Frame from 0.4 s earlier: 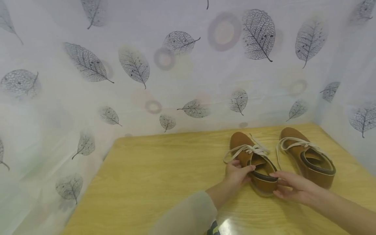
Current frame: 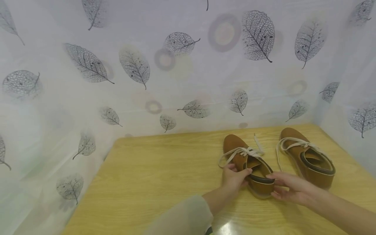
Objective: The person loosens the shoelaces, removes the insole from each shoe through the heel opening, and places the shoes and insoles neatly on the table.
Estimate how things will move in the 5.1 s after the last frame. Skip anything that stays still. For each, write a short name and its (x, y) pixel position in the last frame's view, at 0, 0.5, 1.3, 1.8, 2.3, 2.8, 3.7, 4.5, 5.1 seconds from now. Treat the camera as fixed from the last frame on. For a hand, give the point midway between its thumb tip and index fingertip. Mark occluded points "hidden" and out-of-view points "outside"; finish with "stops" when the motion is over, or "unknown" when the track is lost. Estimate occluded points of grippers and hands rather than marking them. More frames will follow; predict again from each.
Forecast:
brown lace-up shoe: (248, 164) (242, 167) (236, 168) (234, 170) (229, 173) (226, 176) (221, 179) (214, 179) (214, 180)
cream shoelace: (242, 152) (236, 155) (232, 157) (230, 158) (229, 161) (226, 163) (218, 167) (211, 169) (214, 166)
left hand: (244, 168) (238, 171) (235, 174) (233, 174) (235, 168) (231, 165) unknown
right hand: (269, 176) (265, 178) (269, 177) (269, 178) (263, 176) (260, 175) (253, 171) (243, 175) (243, 175)

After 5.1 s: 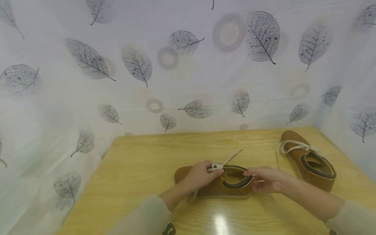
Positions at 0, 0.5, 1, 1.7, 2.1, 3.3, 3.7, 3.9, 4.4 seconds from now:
left hand: (219, 173) (218, 170) (216, 157) (203, 146) (198, 148) (202, 152) (196, 146) (193, 144) (187, 140)

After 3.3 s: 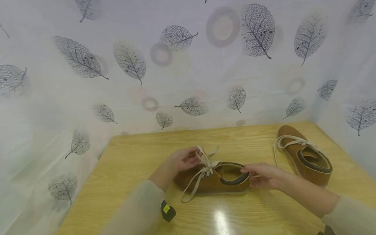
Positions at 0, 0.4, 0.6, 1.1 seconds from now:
left hand: (198, 150) (192, 144) (189, 142) (183, 138)

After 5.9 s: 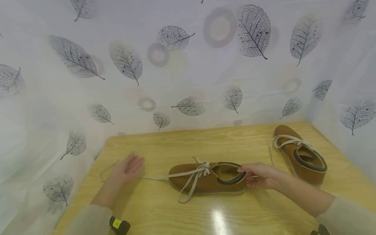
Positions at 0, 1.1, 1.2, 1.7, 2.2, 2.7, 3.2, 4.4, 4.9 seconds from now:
left hand: (135, 155) (174, 155) (176, 155) (185, 158) (197, 158) (207, 159) (208, 167) (187, 142) (172, 136)

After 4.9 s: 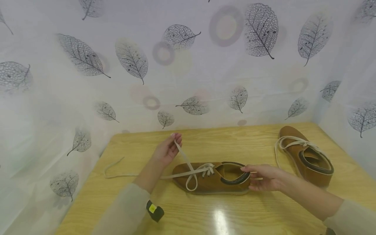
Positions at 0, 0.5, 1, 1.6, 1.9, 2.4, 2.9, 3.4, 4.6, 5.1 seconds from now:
cream shoelace: (193, 172) (190, 173) (187, 172) (185, 171) (185, 171) (185, 172) (185, 172) (186, 172) (196, 171) (196, 171)
left hand: (176, 135) (162, 136) (146, 137) (126, 139) (116, 146) (120, 157) (126, 165) (130, 169) (183, 185) (201, 176)

